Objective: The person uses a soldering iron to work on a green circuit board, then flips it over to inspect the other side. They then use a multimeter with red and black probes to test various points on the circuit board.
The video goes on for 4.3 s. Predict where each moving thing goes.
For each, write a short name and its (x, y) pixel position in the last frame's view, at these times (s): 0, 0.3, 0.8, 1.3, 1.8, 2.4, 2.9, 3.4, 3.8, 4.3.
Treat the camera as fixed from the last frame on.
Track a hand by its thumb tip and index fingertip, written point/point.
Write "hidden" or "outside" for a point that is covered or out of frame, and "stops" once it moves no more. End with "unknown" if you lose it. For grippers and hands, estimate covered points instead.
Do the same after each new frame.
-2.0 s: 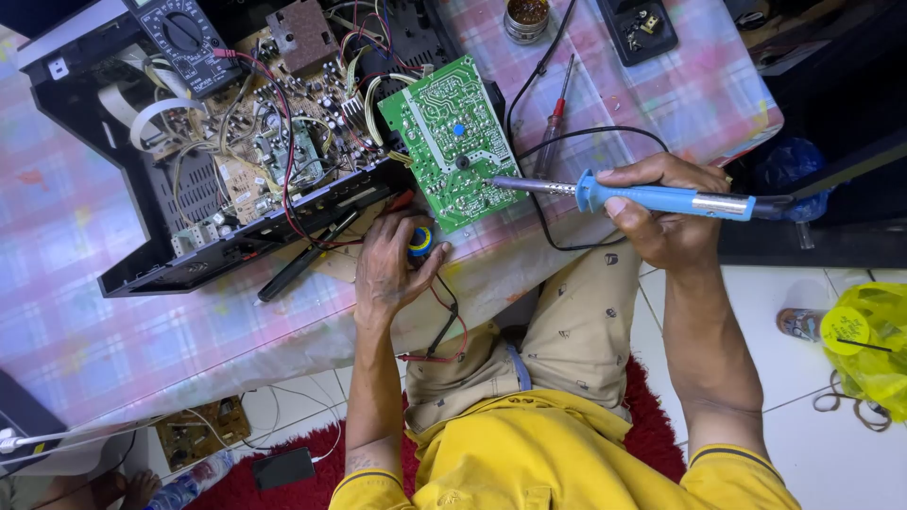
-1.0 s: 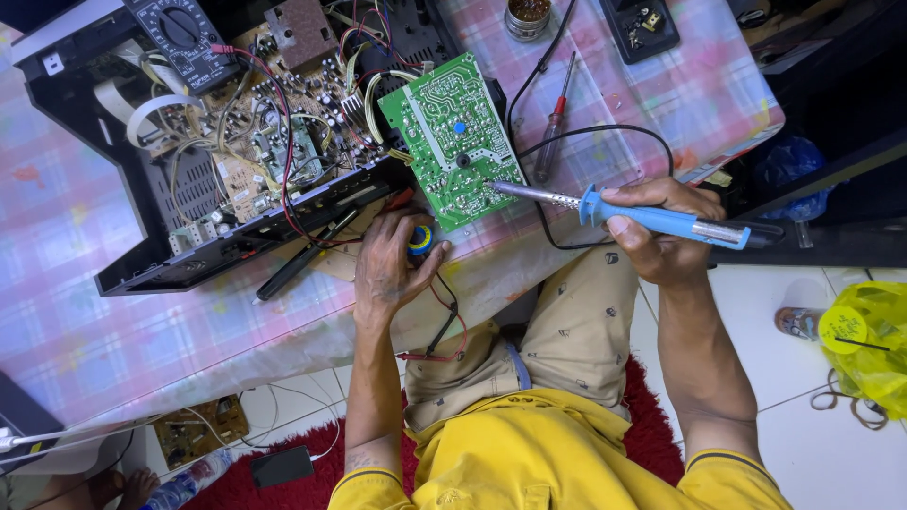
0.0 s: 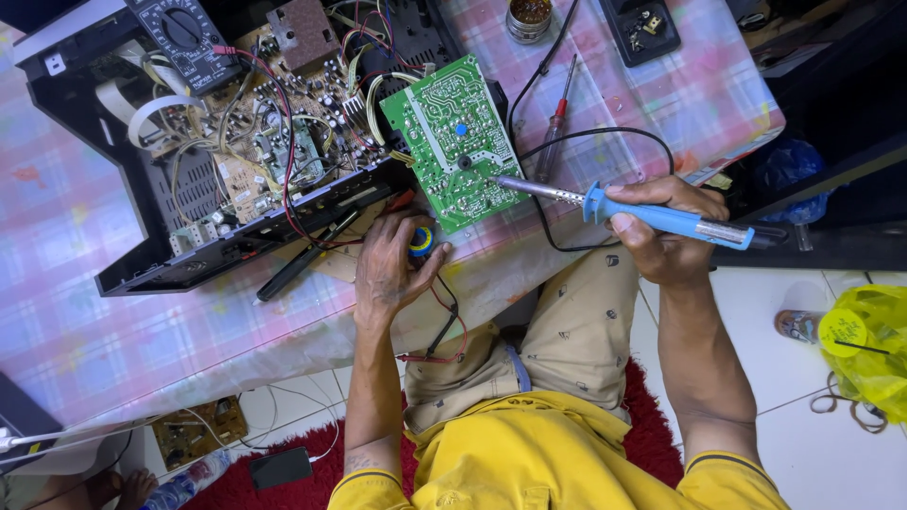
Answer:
blue soldering iron: (629, 213) (626, 214) (624, 215) (627, 217) (600, 249) (615, 251) (605, 261) (626, 247) (636, 242) (651, 250)
right hand: (620, 209)/(613, 188) (614, 208)/(608, 189) (612, 212)/(607, 191) (615, 213)/(606, 194) (580, 248)/(574, 234) (593, 249)/(592, 238) (590, 260)/(576, 256) (607, 248)/(600, 241) (625, 245)/(624, 225) (639, 249)/(637, 235)

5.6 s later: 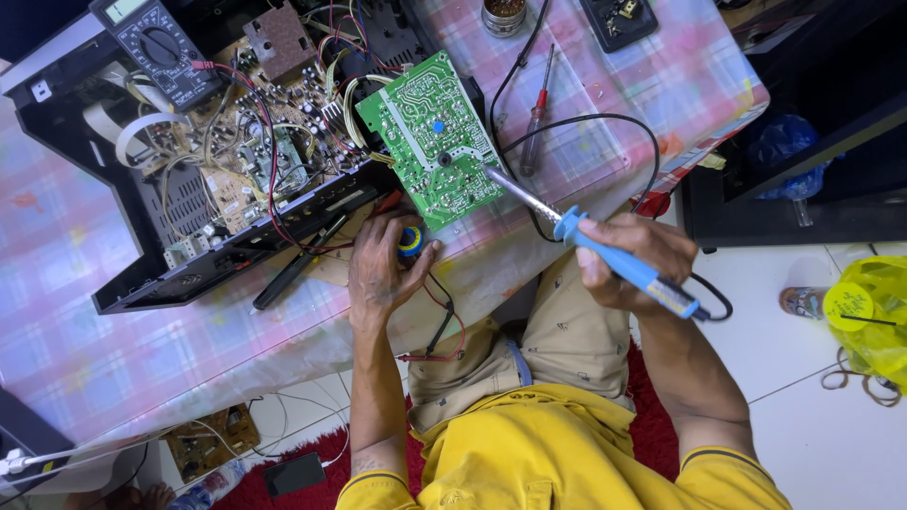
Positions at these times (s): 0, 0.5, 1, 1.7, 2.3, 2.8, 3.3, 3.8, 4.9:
blue soldering iron: (595, 244) (595, 222) (595, 217) (597, 219) (590, 223) (579, 229) (562, 247) (612, 245) (590, 198)
right hand: (582, 252)/(580, 228) (585, 217)/(583, 200) (590, 215)/(588, 198) (591, 217)/(589, 201) (580, 224)/(581, 203) (571, 231)/(570, 210) (550, 254)/(547, 237) (599, 251)/(601, 232) (581, 197)/(582, 178)

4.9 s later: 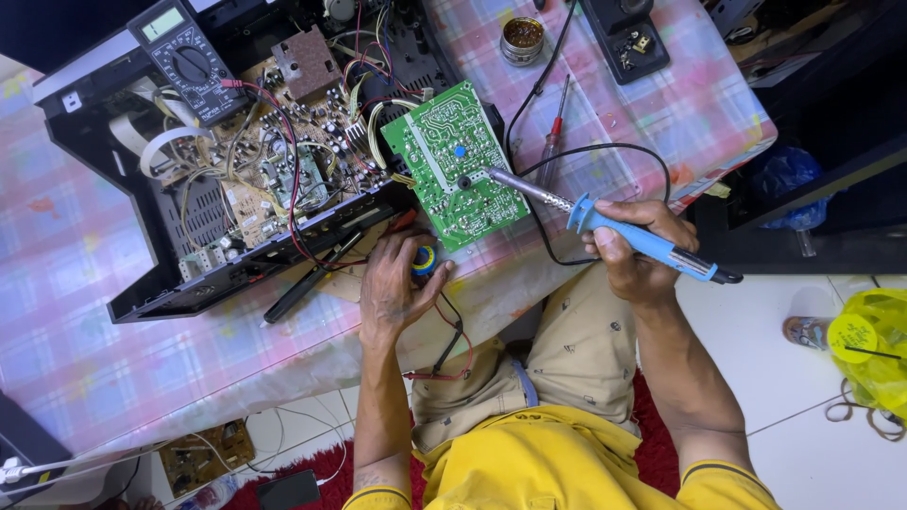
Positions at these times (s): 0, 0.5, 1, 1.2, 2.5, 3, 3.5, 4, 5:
blue soldering iron: (609, 227) (611, 226) (611, 220) (602, 232) (711, 172) (713, 27) (709, 26) (693, 40) (693, 40)
left hand: (448, 261)/(431, 245) (448, 261)/(431, 243) (449, 265)/(432, 244) (447, 263)/(432, 244) (453, 263)/(431, 245) (459, 262)/(434, 246) (445, 258)/(428, 242) (441, 252)/(423, 235) (381, 302)/(359, 324)
right hand: (601, 225)/(601, 207) (600, 225)/(600, 204) (601, 217)/(600, 199) (592, 227)/(592, 210) (713, 171)/(716, 159) (715, 22)/(719, 10) (704, 10)/(712, 6) (662, 70)/(680, 49) (584, 186)/(576, 200)

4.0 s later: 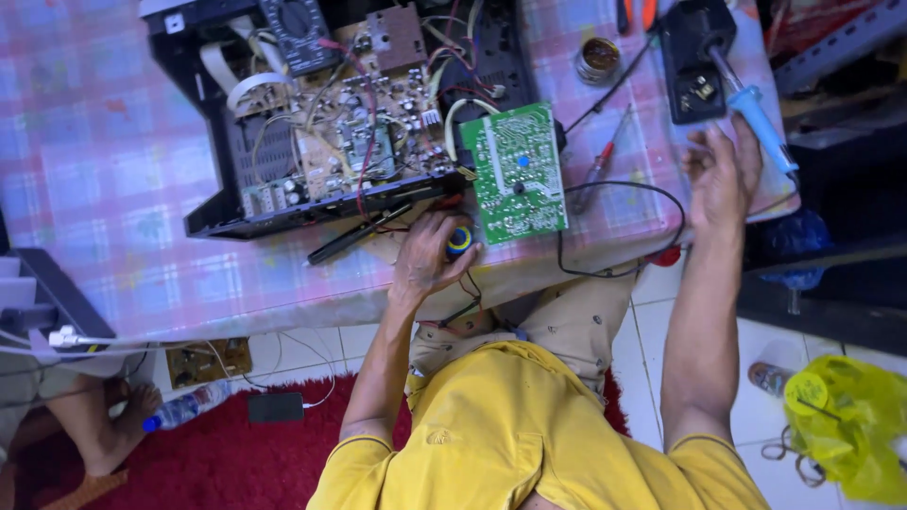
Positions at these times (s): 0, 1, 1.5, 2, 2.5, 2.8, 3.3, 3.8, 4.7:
left hand: (480, 244)/(467, 225) (417, 274)/(392, 286) (415, 275)/(394, 280) (438, 246)/(343, 143) (448, 227)/(344, 105) (450, 231)/(350, 112) (432, 239)/(429, 233) (437, 230)/(435, 220) (454, 239)/(447, 224)
right hand: (711, 128)/(733, 111) (614, 213)/(603, 222) (608, 214)/(603, 232) (599, 202)/(599, 227) (597, 200)/(598, 225) (595, 202)/(596, 225) (594, 196)/(594, 220) (591, 195)/(601, 204) (471, 244)/(560, 180)

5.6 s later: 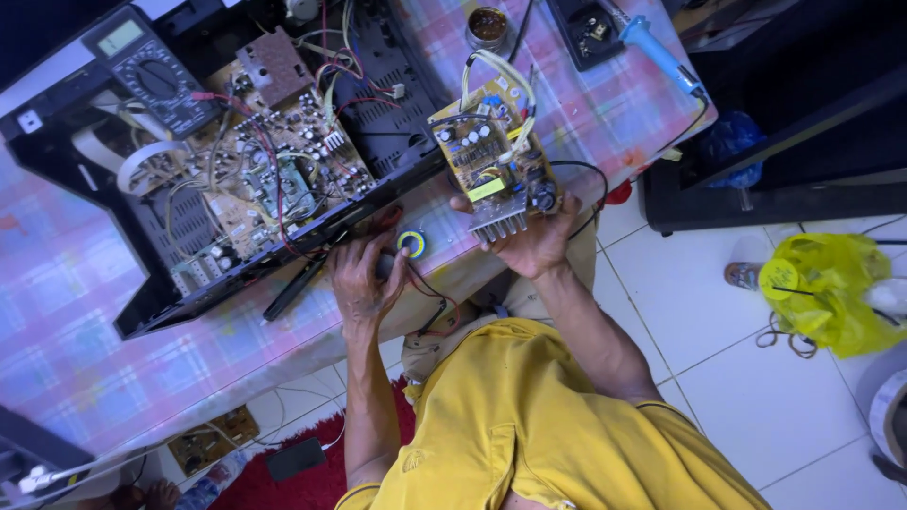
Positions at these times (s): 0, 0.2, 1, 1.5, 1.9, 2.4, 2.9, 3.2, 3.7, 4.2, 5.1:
green circuit board: (492, 150) (493, 154) (493, 152) (491, 152) (491, 151) (474, 173) (440, 182) (442, 179) (499, 158) (448, 176) (417, 182)
right hand: (575, 190)/(493, 167) (569, 199)/(490, 174) (566, 195)/(485, 178) (562, 192)/(481, 176) (562, 192)/(486, 175) (519, 251)/(488, 162) (458, 271)/(493, 207) (465, 262)/(493, 216) (541, 218)/(501, 158) (463, 263)/(494, 208) (416, 260)/(492, 176)

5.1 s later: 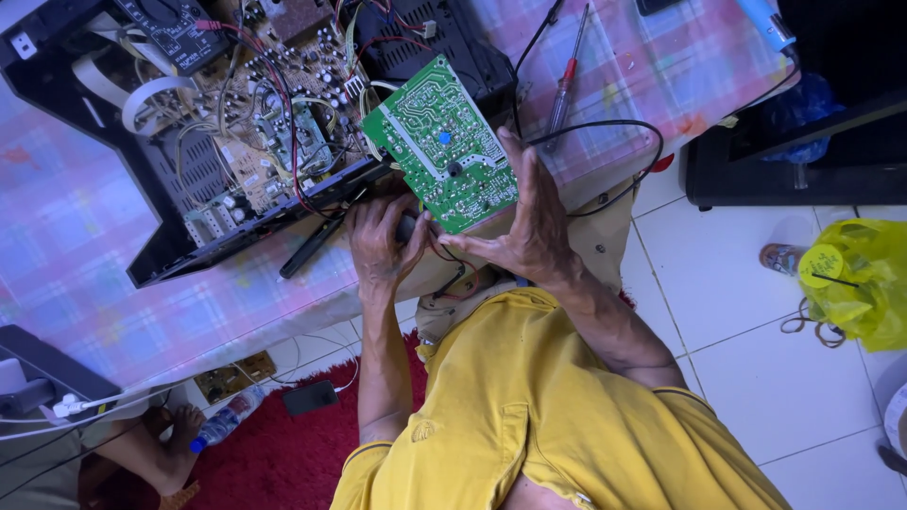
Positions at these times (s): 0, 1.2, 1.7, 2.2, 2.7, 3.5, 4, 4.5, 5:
green circuit board: (442, 147) (437, 124) (439, 126) (441, 127) (439, 139) stops
right hand: (437, 232)/(530, 147) (433, 222)/(534, 112) (436, 225)/(534, 111) (442, 230)/(541, 109) (436, 229)/(531, 128) (439, 230)/(541, 135) (448, 227)/(499, 133) (448, 232)/(496, 131) (447, 233)/(487, 137)

